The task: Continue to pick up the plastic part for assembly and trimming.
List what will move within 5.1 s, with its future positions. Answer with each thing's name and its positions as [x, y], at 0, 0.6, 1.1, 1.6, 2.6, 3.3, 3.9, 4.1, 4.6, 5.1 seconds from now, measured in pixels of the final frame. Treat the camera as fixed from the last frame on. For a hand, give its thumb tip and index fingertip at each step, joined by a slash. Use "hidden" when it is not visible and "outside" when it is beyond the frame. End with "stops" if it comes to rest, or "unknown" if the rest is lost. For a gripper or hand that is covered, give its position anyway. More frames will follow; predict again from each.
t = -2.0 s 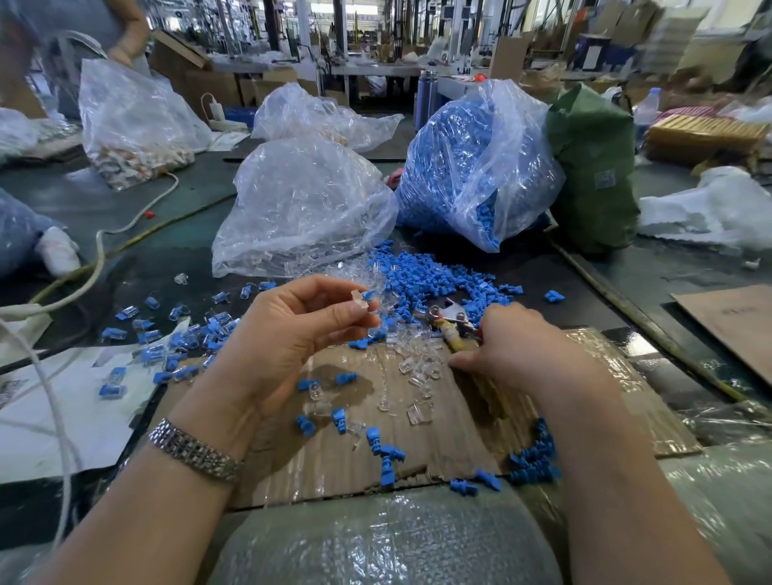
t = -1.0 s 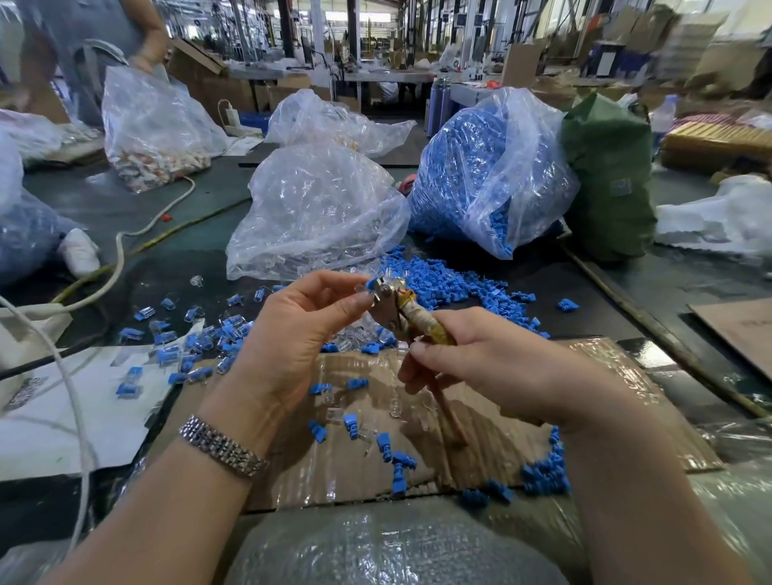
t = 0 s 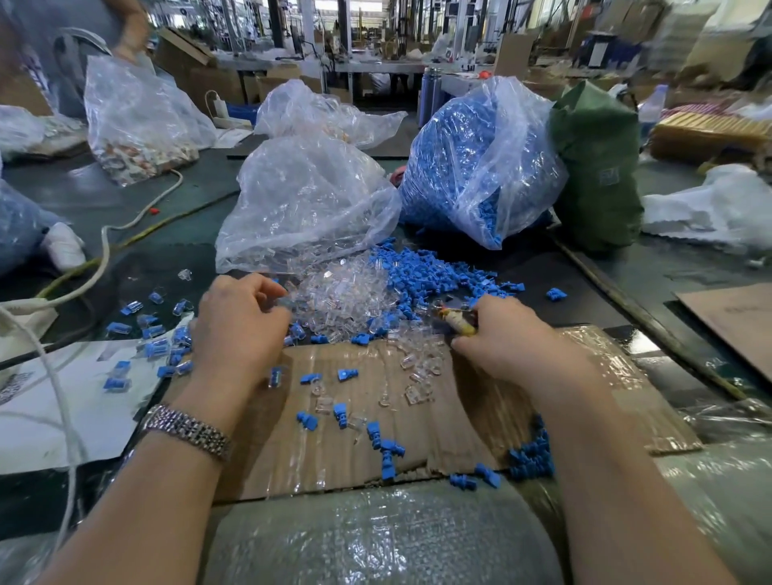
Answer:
cutting pliers with taped and red handles: [458, 321] [477, 338] [477, 338] [477, 338] [477, 338] [437, 298] [397, 316] [398, 312] [435, 294] [451, 328]
small blue and clear plastic part: [347, 374] [340, 375] [358, 331] [365, 304] [354, 298] [341, 275] [355, 280] [358, 280] [277, 377] [277, 377]
left hand: [278, 308]/[285, 293] [304, 376]/[329, 367] [346, 352]/[351, 342] [349, 323]/[352, 309] [346, 313]/[358, 296] [334, 291]/[339, 273] [353, 292]/[354, 275] [356, 292]/[357, 277] [331, 289]/[331, 266] [265, 305]/[273, 292]
right hand: [456, 339]/[478, 334] [337, 372]/[331, 358] [365, 335]/[357, 325] [378, 300]/[376, 297] [435, 323]/[473, 305] [420, 317]/[431, 340] [378, 329]/[402, 364] [375, 324]/[399, 357] [413, 311]/[436, 339] [440, 341]/[478, 326]

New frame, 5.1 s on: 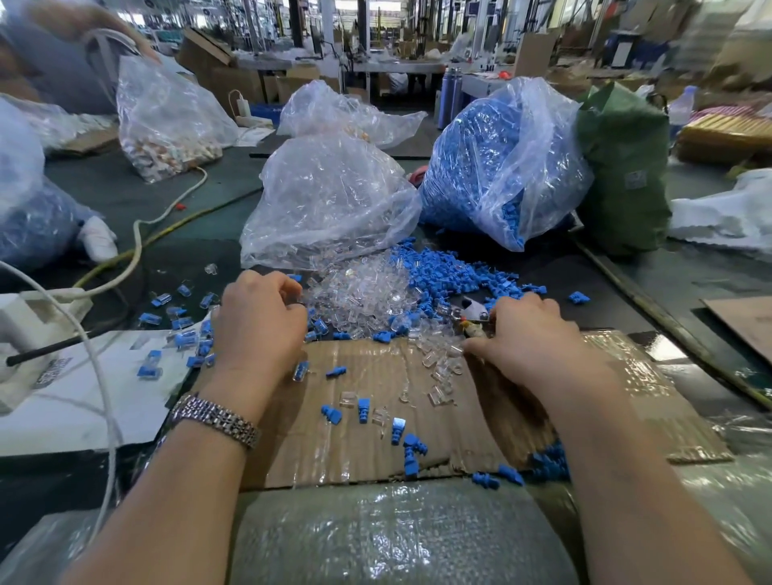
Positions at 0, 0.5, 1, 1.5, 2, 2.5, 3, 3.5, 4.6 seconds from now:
cutting pliers with taped and red handles: [474, 328] [567, 357] [567, 357] [567, 357] [567, 357] [567, 357] [567, 357] [567, 357] [484, 330]
small blue and clear plastic part: [335, 372] [325, 375] [342, 354] [360, 331] [380, 307] [390, 294] [382, 294] [387, 291] [387, 287]
left hand: [291, 300]/[298, 287] [301, 316]/[319, 316] [367, 394]/[369, 374] [369, 379]/[369, 371] [381, 322]/[371, 315] [392, 318]/[380, 310] [394, 313]/[375, 302] [384, 303]/[389, 285] [380, 301]/[386, 286]
right hand: [460, 340]/[499, 327] [324, 369]/[312, 357] [388, 316]/[385, 317] [393, 310]/[392, 311] [390, 311]/[391, 305] [393, 305]/[390, 296] [393, 299]/[388, 294] [398, 294]/[395, 291] [469, 348]/[517, 347]

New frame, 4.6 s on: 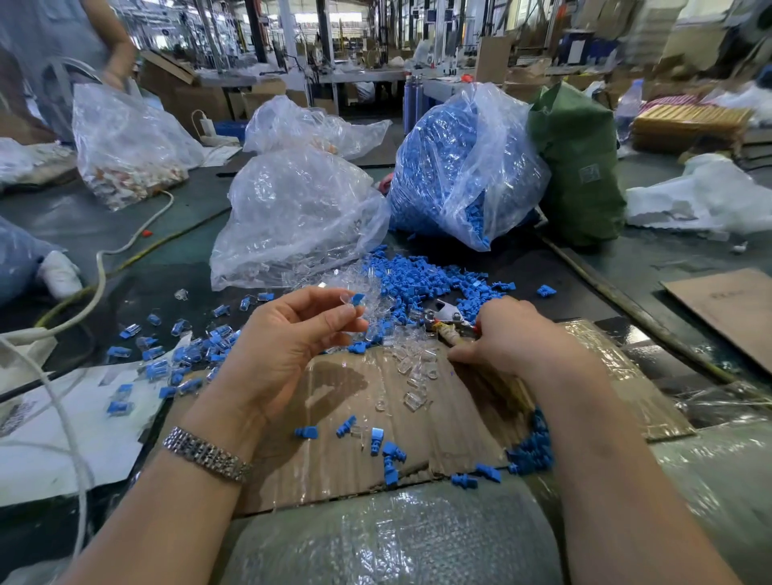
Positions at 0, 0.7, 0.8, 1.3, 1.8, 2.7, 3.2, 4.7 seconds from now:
cutting pliers with taped and red handles: [451, 333] [422, 307] [408, 313] [395, 321] [388, 319] [444, 326] hidden [482, 371]
small blue and clear plastic part: [355, 299] [341, 280] [344, 280] [353, 290] [350, 289] hidden hidden hidden
left hand: [349, 314]/[355, 297] [336, 299]/[340, 280] [340, 300]/[344, 280] [354, 303]/[356, 286] [349, 301]/[350, 284] [366, 339]/[369, 338] [375, 324]/[381, 320] [399, 363]/[384, 354]
right hand: [445, 351]/[490, 345] [412, 336]/[409, 349] [399, 341]/[404, 358] [386, 344]/[398, 366] [369, 329]/[389, 362] [443, 337]/[466, 324] [380, 319]/[395, 303] [411, 307]/[409, 306]

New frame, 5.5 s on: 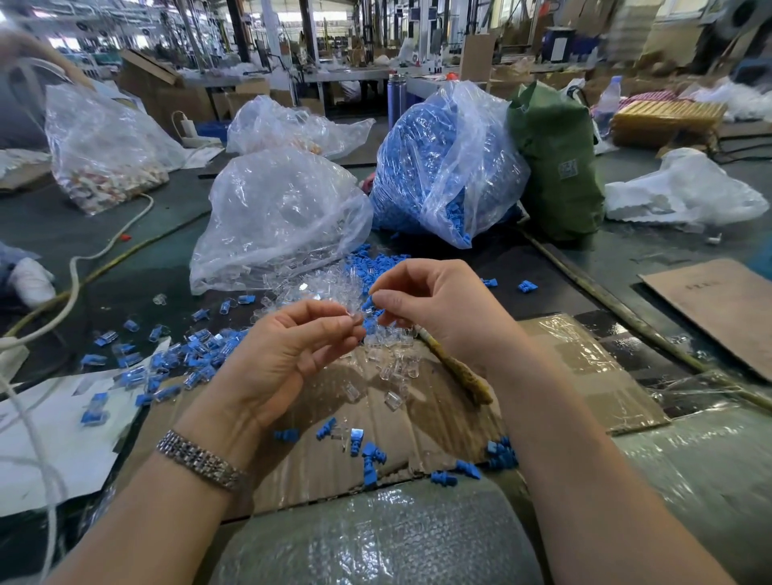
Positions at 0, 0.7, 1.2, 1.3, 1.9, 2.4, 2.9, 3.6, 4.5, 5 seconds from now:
cutting pliers with taped and red handles: [452, 362] [452, 362] [452, 362] [425, 330] [394, 315] [383, 324] [380, 314] [382, 323] [454, 370] [454, 370]
small blue and clear plastic part: [372, 299] [352, 316] [348, 311] [348, 308] [328, 287] [339, 294] [328, 286] [342, 301] hidden hidden
left hand: [344, 329]/[346, 315] [347, 332]/[354, 311] [344, 326]/[351, 305] [342, 325]/[349, 303] [325, 306]/[323, 284] [338, 311]/[339, 294] [326, 303]/[327, 282] [340, 313]/[342, 298] [348, 339]/[346, 337] [341, 352]/[342, 349]
right hand: [376, 300]/[376, 299] [361, 312]/[357, 310] [407, 320]/[442, 307] [414, 345]/[459, 340] [385, 341]/[390, 362] [366, 335]/[391, 366] [361, 326]/[376, 359] [359, 329]/[386, 368] [402, 314]/[421, 294] [357, 340]/[358, 331]

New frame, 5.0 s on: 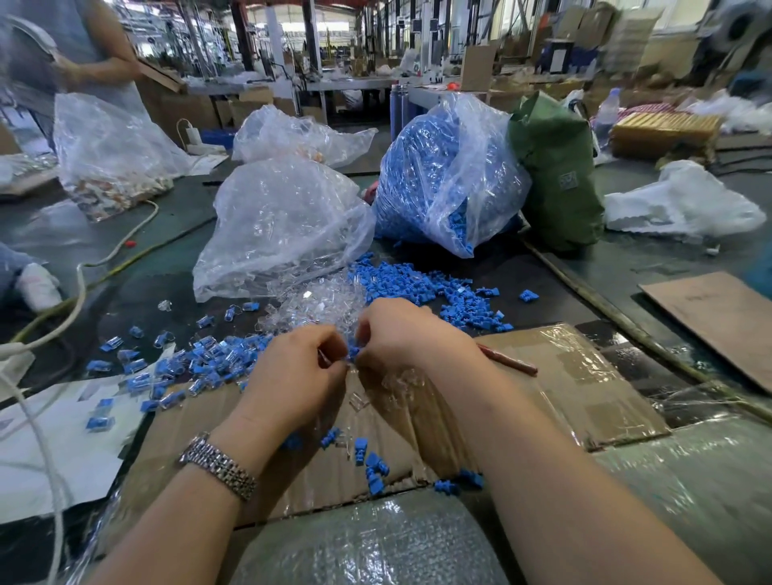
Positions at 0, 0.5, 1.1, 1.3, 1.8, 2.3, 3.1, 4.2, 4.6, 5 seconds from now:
cutting pliers with taped and red handles: [501, 358] [501, 358] [501, 358] [501, 358] [501, 358] [501, 358] [421, 310] [363, 327] [420, 316] [452, 329]
small blue and clear plastic part: hidden [352, 372] [351, 348] [351, 307] [337, 313] [338, 315] [328, 305] [330, 306] hidden hidden
left hand: [345, 360]/[347, 358] [335, 357]/[337, 333] [336, 351]/[329, 323] [335, 346]/[333, 309] [338, 334]/[336, 307] [332, 330]/[340, 310] [322, 323]/[328, 306] [330, 318]/[330, 301] [277, 330]/[284, 321] [331, 347]/[339, 343]
right hand: [361, 349]/[362, 339] [376, 344]/[366, 342] [353, 348]/[352, 345] [354, 317]/[353, 313] [346, 312]/[344, 311] [350, 318]/[346, 316] [422, 326]/[450, 337] [350, 336]/[376, 365] [428, 331]/[453, 333] [384, 320]/[409, 303]

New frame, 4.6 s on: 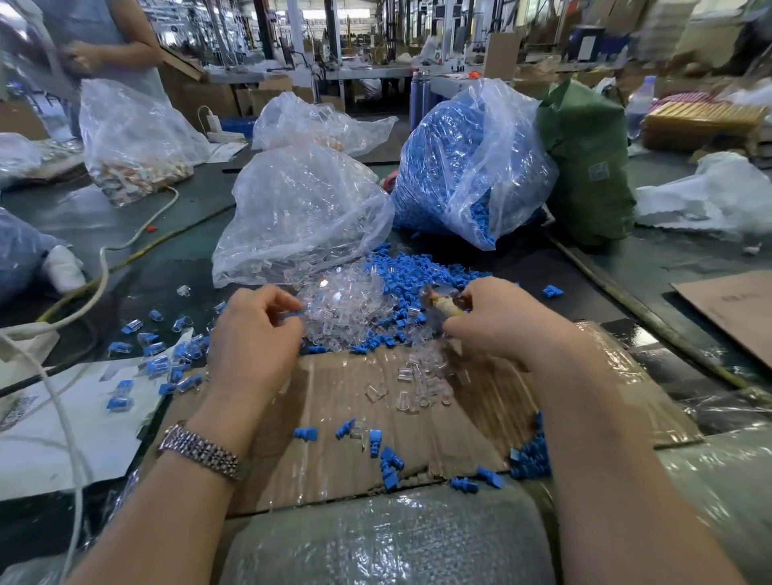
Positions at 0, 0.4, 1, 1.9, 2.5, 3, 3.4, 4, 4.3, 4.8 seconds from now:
cutting pliers with taped and red handles: [446, 308] [480, 321] [555, 352] stops
small blue and clear plastic part: hidden hidden hidden hidden hidden hidden [388, 308] [369, 312] stops
left hand: [295, 318]/[302, 309] [348, 337]/[357, 333] [353, 335]/[362, 329] [386, 352]/[388, 337] [371, 344]/[372, 309] [367, 328]/[373, 306] [370, 329]/[375, 312] [360, 311]/[375, 311] [362, 324]/[376, 312] [361, 324]/[373, 311]
right hand: [448, 324]/[474, 327] [403, 312]/[428, 295] [411, 321]/[396, 324] [405, 323]/[403, 325] [414, 322]/[409, 325] [411, 308]/[408, 312] [398, 303]/[394, 305] [376, 305]/[372, 306] stops

